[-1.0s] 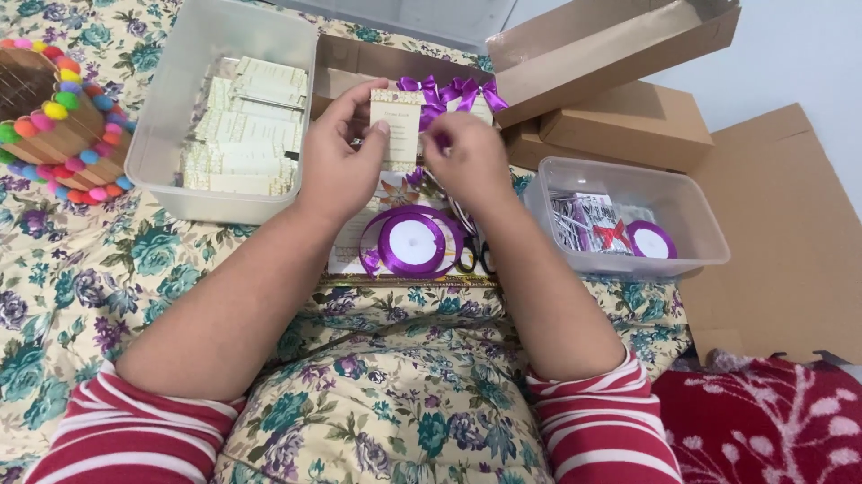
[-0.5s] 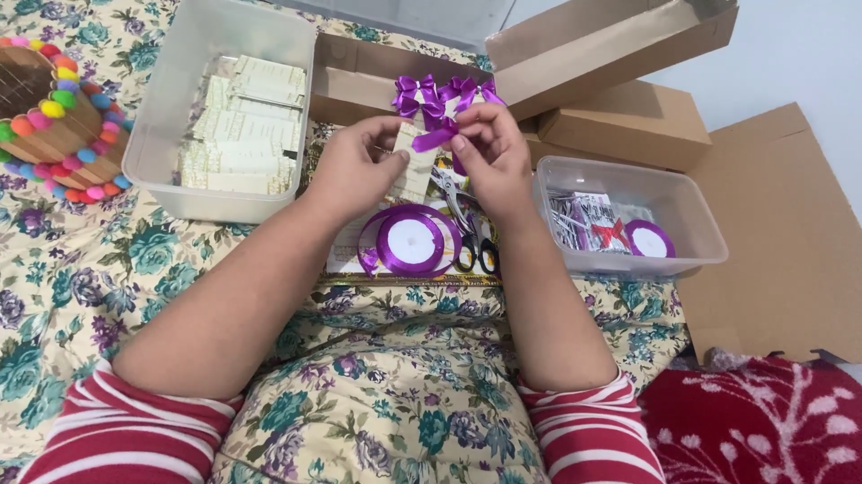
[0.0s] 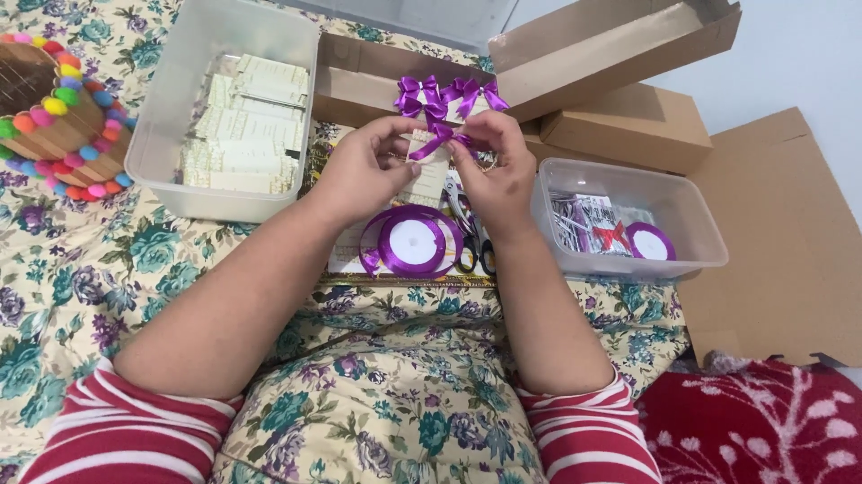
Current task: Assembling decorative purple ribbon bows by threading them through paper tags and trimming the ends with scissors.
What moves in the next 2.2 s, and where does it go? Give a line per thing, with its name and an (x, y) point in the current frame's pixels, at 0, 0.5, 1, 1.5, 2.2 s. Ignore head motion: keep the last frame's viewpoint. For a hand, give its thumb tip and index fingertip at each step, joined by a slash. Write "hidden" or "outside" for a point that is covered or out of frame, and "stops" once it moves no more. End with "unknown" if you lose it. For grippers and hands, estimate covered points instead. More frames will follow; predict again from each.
left hand: (413, 171)/(423, 128) (417, 181)/(423, 130) (412, 179)/(420, 132) (416, 179)/(425, 128) (423, 161)/(418, 152)
right hand: (450, 142)/(470, 119) (452, 137)/(455, 136) (454, 137)/(456, 141) (446, 142)/(446, 141) (438, 154)/(449, 142)

